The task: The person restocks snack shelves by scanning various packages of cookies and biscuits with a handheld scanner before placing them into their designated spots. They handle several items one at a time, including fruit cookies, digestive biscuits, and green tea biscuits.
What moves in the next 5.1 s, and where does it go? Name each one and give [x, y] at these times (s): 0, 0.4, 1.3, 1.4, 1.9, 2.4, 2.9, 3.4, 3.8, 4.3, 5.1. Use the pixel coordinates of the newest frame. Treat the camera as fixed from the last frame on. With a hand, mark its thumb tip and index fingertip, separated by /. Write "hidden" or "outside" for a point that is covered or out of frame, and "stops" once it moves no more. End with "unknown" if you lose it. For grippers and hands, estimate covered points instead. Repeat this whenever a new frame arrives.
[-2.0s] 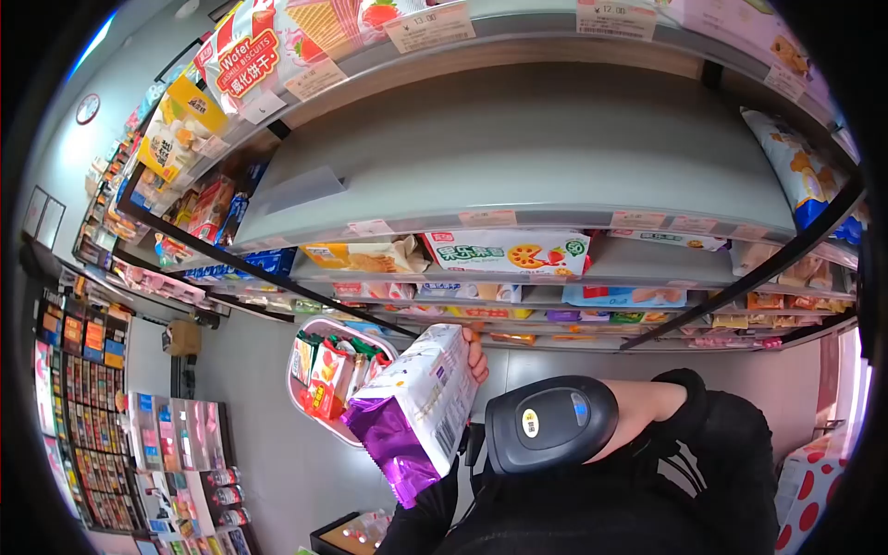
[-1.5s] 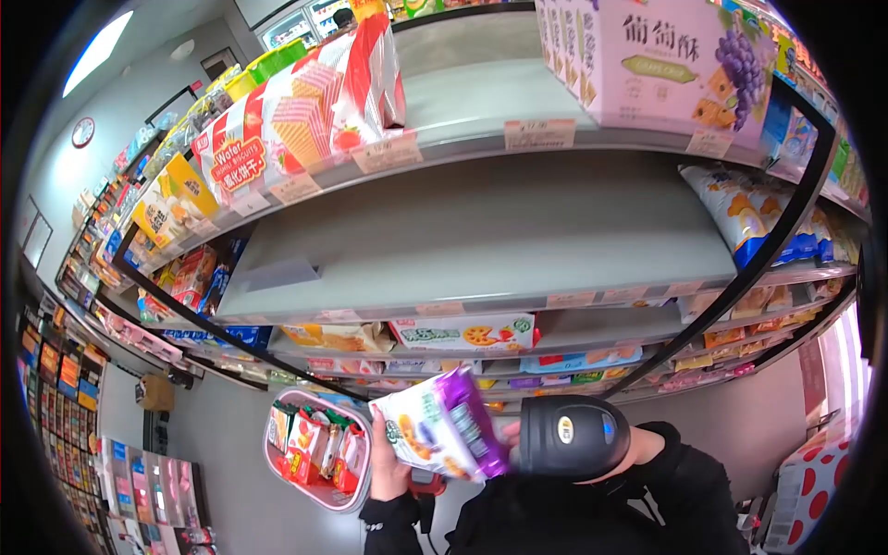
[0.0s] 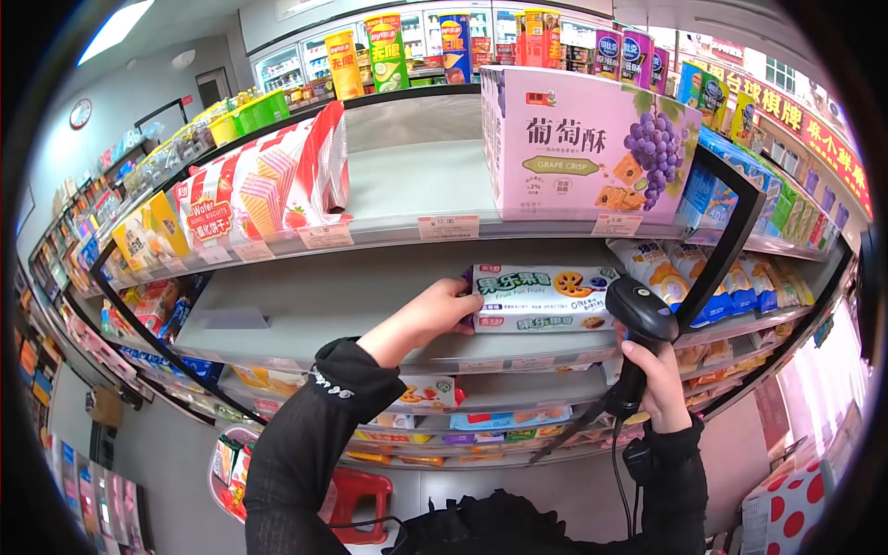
black handheld barcode scanner: [641, 316] [638, 300] [596, 386] [596, 383] [593, 383] [595, 381] [599, 391] [605, 395] [609, 408] [626, 465] [480, 499]
purple and white blueberry cookie pack: hidden hidden hidden hidden hidden [536, 379] [526, 394] [530, 398] [536, 399] [516, 441] [299, 523]
left hand: [483, 296]/[483, 299] [482, 299]/[477, 280] [500, 393]/[482, 364] [500, 392]/[483, 364] [502, 394]/[490, 368] [496, 402]/[485, 371] [480, 413]/[465, 385] [481, 401]/[480, 402] [488, 403]/[487, 405] [450, 451]/[463, 439] [338, 470]/[357, 474]
right hand: [626, 346]/[628, 318] [629, 328]/[629, 303] [582, 380]/[585, 370] [583, 374]/[586, 365] [580, 374]/[584, 361] [580, 388]/[585, 374] [586, 411]/[592, 395] [592, 418]/[597, 404] [597, 433]/[603, 413] [599, 487]/[597, 437] [494, 536]/[465, 490]

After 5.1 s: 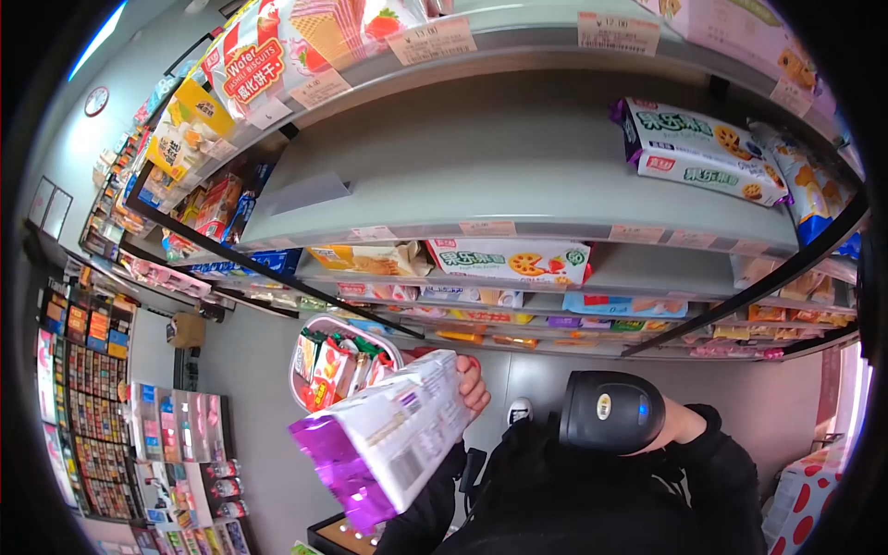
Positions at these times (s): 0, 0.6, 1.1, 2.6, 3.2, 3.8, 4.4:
black handheld barcode scanner: [612, 412] [623, 408] [612, 431] [603, 419] [703, 349] [615, 415] [602, 423]
purple and white blueberry cookie pack: [388, 434] [393, 437] [401, 412] [490, 403] [575, 353] [476, 414] [441, 416]
left hand: [440, 365]/[463, 369] [445, 363]/[468, 365] [441, 348]/[462, 344] [432, 364]/[456, 361] [494, 343]/[515, 338] [460, 316]/[487, 315] [422, 330]/[449, 320]
right hand: [619, 462]/[596, 398] [626, 457]/[608, 396] [621, 474]/[603, 418] [578, 462]/[582, 404] [686, 394]/[678, 341] [642, 453]/[607, 409] [630, 462]/[591, 425]

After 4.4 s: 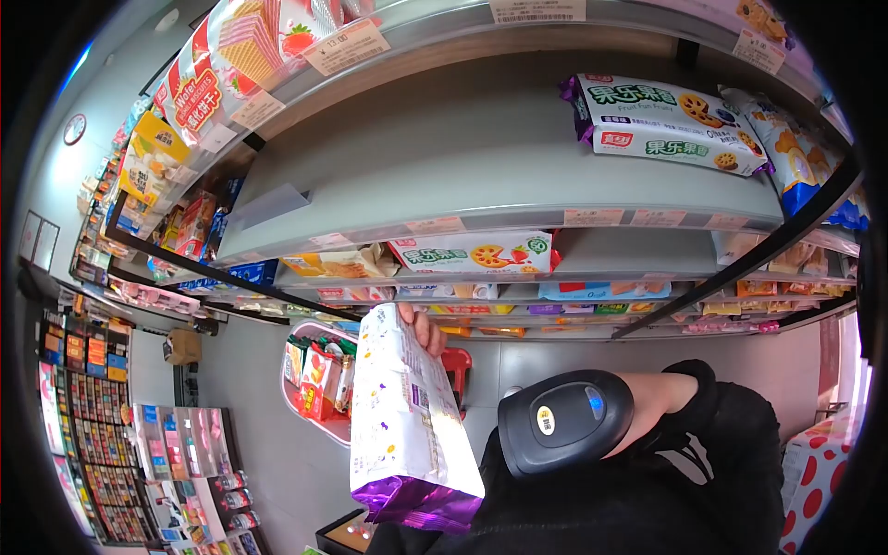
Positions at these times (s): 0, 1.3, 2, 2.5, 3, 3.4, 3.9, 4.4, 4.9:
black handheld barcode scanner: [565, 420] [715, 293] [793, 200] [789, 206] [639, 328] [544, 277] [545, 267] [580, 284] [538, 358]
purple and white blueberry cookie pack: [411, 416] [505, 249] [672, 149] [679, 160] [687, 159] stops
red and white strawberry cookie pack: [473, 253] [473, 253] [473, 253] [473, 253] [473, 253] [473, 253] [459, 258] [482, 272] [438, 357]
left hand: [382, 333]/[408, 321] [361, 303]/[390, 265] [608, 137]/[598, 102] [609, 172]/[586, 117] [432, 289]/[431, 270] [417, 273]/[383, 253] [423, 259]/[396, 246] [423, 278]/[395, 250] [376, 352]/[387, 342]
right hand: [597, 462]/[553, 424] [683, 361]/[682, 261] [782, 235]/[781, 195] [775, 243]/[779, 212] [641, 375]/[634, 308] [548, 315]/[544, 275] [543, 304]/[545, 268] [577, 328]/[575, 287] [549, 406]/[524, 349]

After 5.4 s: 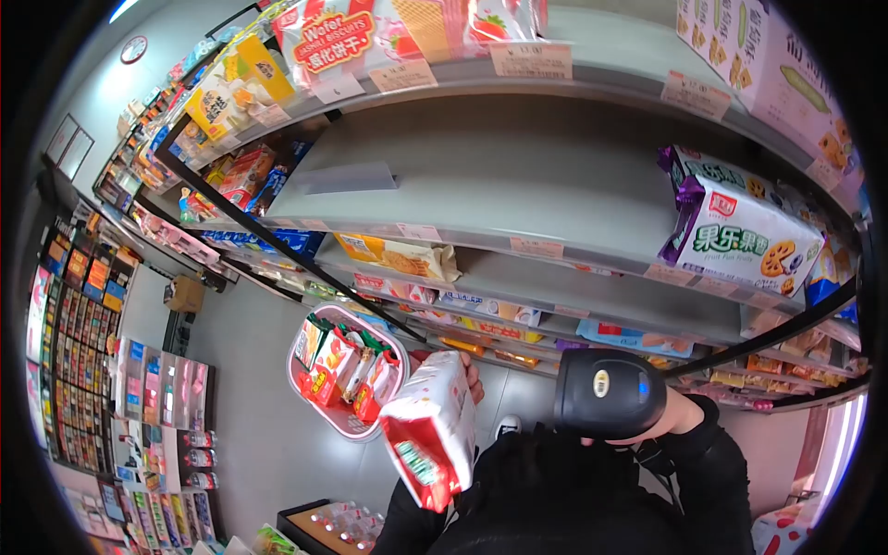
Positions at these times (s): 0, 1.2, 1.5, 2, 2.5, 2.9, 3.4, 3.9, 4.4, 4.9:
black handheld barcode scanner: [609, 394] [575, 461] [580, 461] [612, 427] [670, 259] [641, 233] [631, 235] [635, 222] [630, 348] [650, 312]
red and white strawberry cookie pack: [433, 427] [425, 426] [425, 421] [478, 377] [477, 240] [497, 174] [544, 157] [554, 157] stops
left hand: [437, 363]/[464, 365] [428, 346]/[457, 336] [429, 342]/[456, 334] [406, 327]/[433, 317] [349, 244]/[377, 234] [383, 155]/[409, 159] [454, 123]/[462, 144] [481, 182]/[466, 130] [493, 285]/[491, 258] [507, 247]/[500, 227]
right hand: [606, 444]/[585, 394] [608, 493]/[569, 459] [609, 495]/[568, 456] [624, 482]/[594, 399] [661, 320]/[639, 259] [630, 292]/[632, 235] [621, 296]/[660, 193] [625, 283]/[646, 196] [631, 395]/[623, 331] [631, 299]/[629, 286]

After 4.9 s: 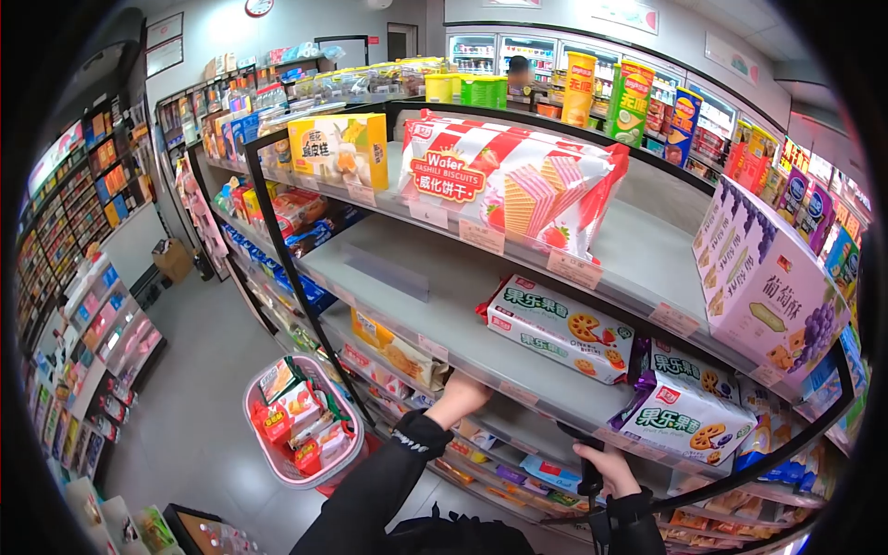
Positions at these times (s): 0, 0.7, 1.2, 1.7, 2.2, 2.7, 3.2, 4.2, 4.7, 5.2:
black handheld barcode scanner: [590, 461] [597, 468] [604, 475] [599, 481] [547, 471] [526, 498] [503, 546] [570, 554] [592, 436] [597, 409]
red and white strawberry cookie pack: hidden [531, 416] [535, 423] [533, 427] [467, 456] [382, 485] [373, 496] [448, 510] [496, 363] [538, 347]
left hand: [492, 380]/[492, 362] [505, 368]/[500, 353] [498, 375]/[490, 378] [499, 394]/[494, 390] [418, 443]/[423, 438] [403, 444]/[431, 453] [398, 445]/[435, 442] [397, 468]/[423, 451] [411, 314]/[427, 313] [480, 307]/[485, 290]
right hand: [577, 448]/[579, 437] [600, 440]/[601, 432] [600, 448]/[600, 438] [596, 461]/[593, 443] [539, 506]/[539, 469] [509, 540]/[499, 497] outside/[499, 538] outside/[548, 538] [565, 478]/[589, 427] [569, 436]/[589, 415]

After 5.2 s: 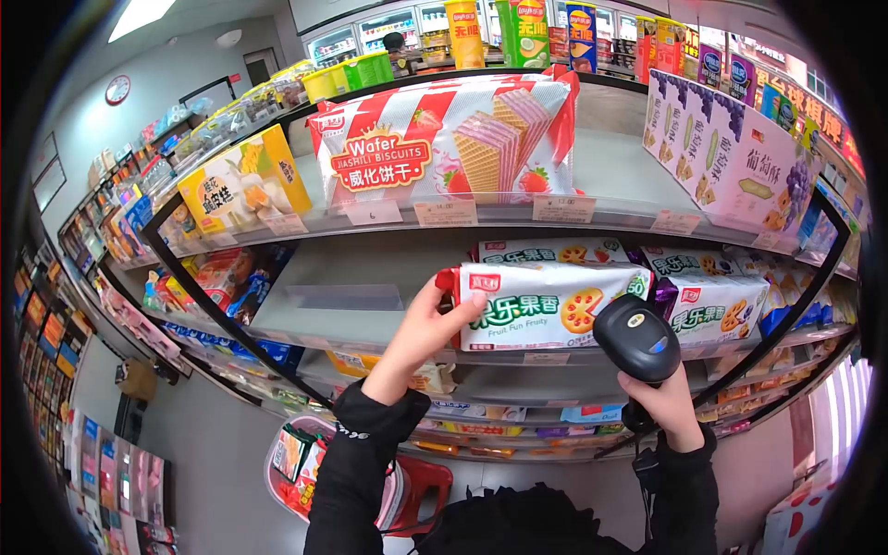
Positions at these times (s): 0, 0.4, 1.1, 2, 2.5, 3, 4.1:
black handheld barcode scanner: [637, 340] [639, 342] [471, 430] [432, 393] [430, 460] [435, 463] [433, 473]
yellow and cream digestive biscuit pack: [388, 370] [388, 370] [388, 370] [345, 365] [347, 415] [289, 462] [307, 454]
left hand: [472, 291]/[465, 271] [477, 312]/[471, 276] [352, 378]/[337, 364] [345, 363]/[331, 338] [323, 433]/[333, 415] [315, 417]/[331, 410] [322, 407]/[337, 395]
right hand: [622, 378]/[630, 349] [622, 379]/[630, 355] [481, 460]/[469, 427] [435, 426]/[429, 390] [447, 485]/[411, 436] [455, 495]/[421, 458] [461, 504]/[421, 473]

